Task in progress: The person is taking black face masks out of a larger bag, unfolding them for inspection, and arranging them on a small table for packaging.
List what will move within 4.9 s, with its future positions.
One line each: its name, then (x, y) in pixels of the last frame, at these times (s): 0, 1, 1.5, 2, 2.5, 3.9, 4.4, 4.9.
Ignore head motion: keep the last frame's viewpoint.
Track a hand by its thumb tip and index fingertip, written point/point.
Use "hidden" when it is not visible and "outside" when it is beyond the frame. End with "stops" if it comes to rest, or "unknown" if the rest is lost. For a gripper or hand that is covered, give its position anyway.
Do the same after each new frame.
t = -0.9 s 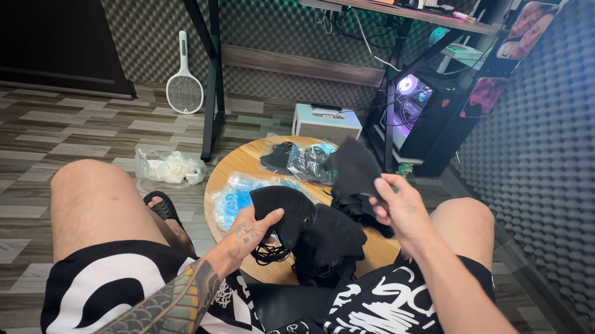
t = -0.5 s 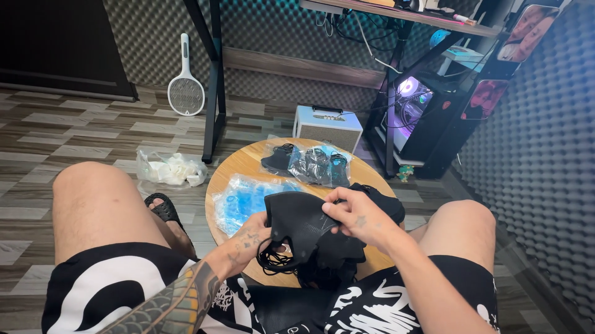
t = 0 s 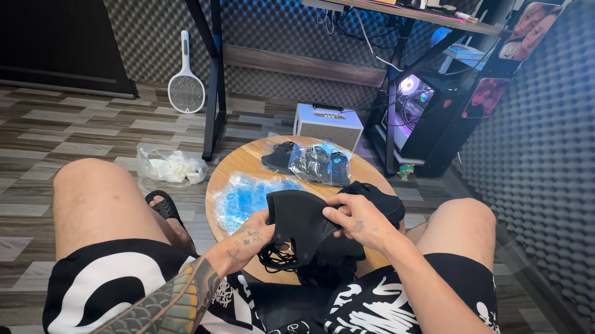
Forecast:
stack of black face masks: (284, 227) (299, 222) (304, 222) (317, 210) (319, 200) (285, 211) (299, 217) (316, 211)
black face mask: hidden hidden hidden hidden hidden (352, 198) (319, 212) (322, 204)
left hand: (305, 222)/(298, 228) (305, 211)/(306, 224) (288, 179)/(298, 175) (319, 195)/(316, 193) (323, 193)/(317, 187) (294, 204)/(282, 204) (324, 215)/(315, 221) (326, 196)/(324, 205)
right hand: (328, 213)/(325, 206) (319, 211)/(319, 210) (324, 206)/(317, 213) (331, 194)/(327, 197) (337, 195)/(335, 190) (374, 192)/(372, 188) (332, 199)/(332, 196) (336, 191)/(342, 188)

